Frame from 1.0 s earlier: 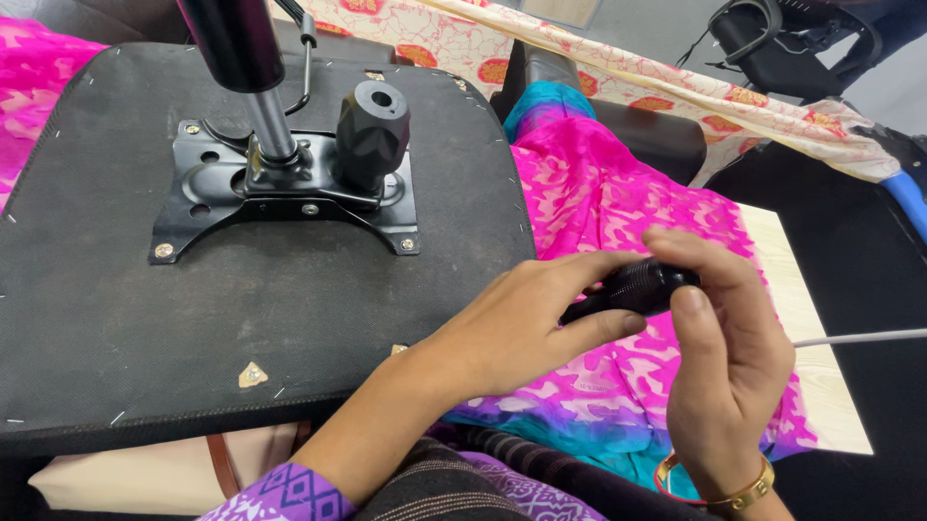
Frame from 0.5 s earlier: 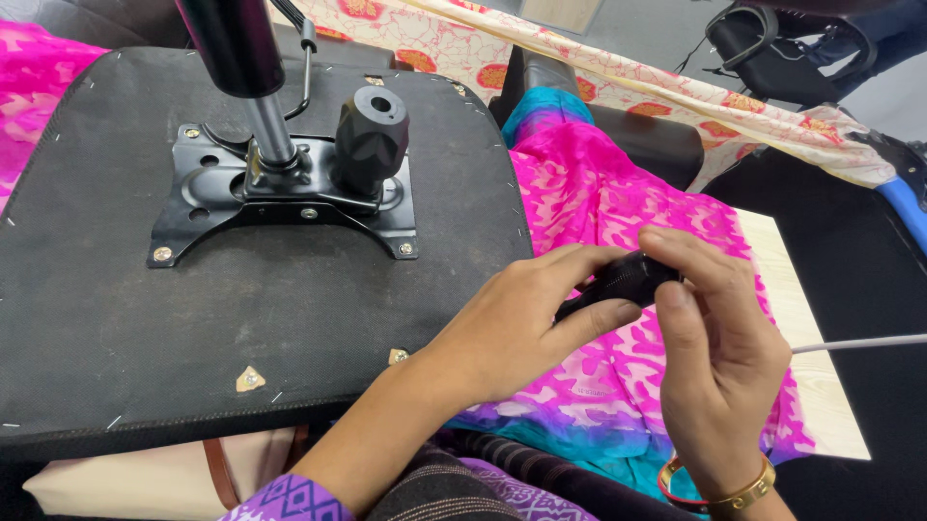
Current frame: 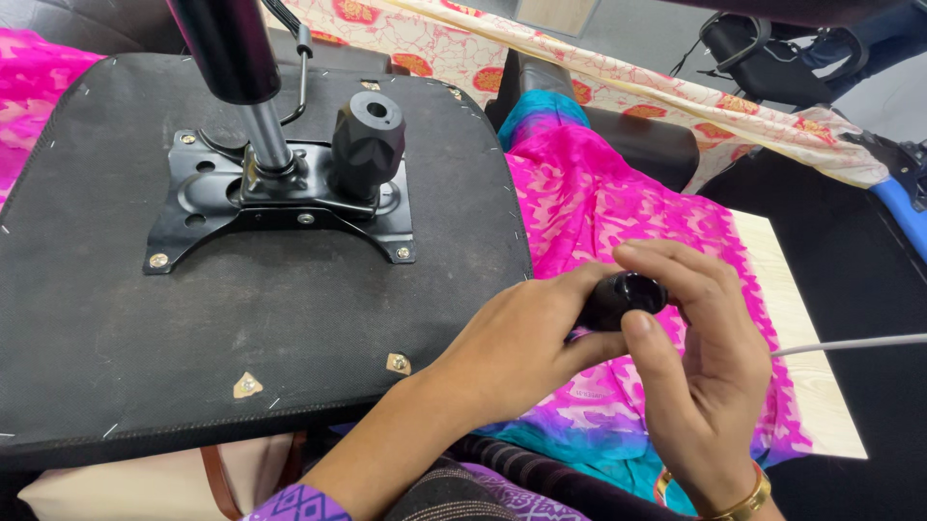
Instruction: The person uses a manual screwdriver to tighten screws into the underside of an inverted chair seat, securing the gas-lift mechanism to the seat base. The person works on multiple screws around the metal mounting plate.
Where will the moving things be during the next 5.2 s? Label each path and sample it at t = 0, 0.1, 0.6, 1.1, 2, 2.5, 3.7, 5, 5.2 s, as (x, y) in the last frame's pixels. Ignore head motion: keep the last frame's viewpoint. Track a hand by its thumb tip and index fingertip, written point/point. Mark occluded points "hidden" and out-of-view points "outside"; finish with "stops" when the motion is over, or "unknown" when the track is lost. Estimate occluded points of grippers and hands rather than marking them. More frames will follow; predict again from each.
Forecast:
black-handled screwdriver: (611, 301) (608, 302) (599, 299) (607, 299) (622, 288) (608, 282) (622, 287) (622, 283) (633, 286)
left hand: (630, 343)/(623, 285) (626, 343)/(619, 281) (623, 339)/(611, 277) (616, 340)/(613, 282) (603, 331)/(598, 295) (605, 330)/(598, 272) (630, 327)/(621, 260) (628, 324)/(616, 265) (629, 331)/(622, 286)
right hand: (631, 318)/(643, 262) (630, 318)/(641, 265) (621, 316)/(626, 265) (615, 322)/(634, 262) (601, 285)/(660, 249) (584, 293)/(637, 241) (636, 290)/(646, 241) (621, 286)/(649, 245) (624, 286)/(649, 242)

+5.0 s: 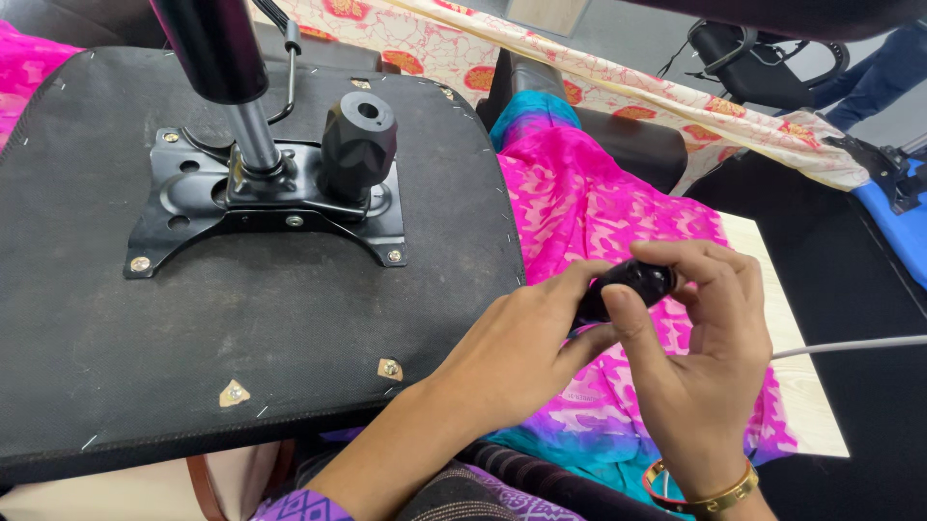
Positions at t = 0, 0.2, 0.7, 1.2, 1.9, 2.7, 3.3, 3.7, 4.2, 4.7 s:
black-handled screwdriver: (616, 287) (627, 289) (623, 291) (621, 287) (615, 303) (597, 314) (595, 306) (592, 300) (599, 297) (588, 298)
left hand: (621, 328)/(609, 268) (622, 335)/(615, 289) (624, 337)/(617, 274) (627, 327)/(619, 270) (600, 338)/(593, 315) (519, 360)/(536, 337) (529, 358)/(526, 343) stops
right hand: (615, 289)/(643, 248) (618, 289)/(642, 245) (620, 293)/(644, 248) (614, 290)/(634, 243) (625, 321)/(651, 254) (606, 290)/(632, 258) (601, 269)/(637, 243) (614, 269)/(633, 236) (623, 284)/(636, 236) (602, 288)/(622, 231)

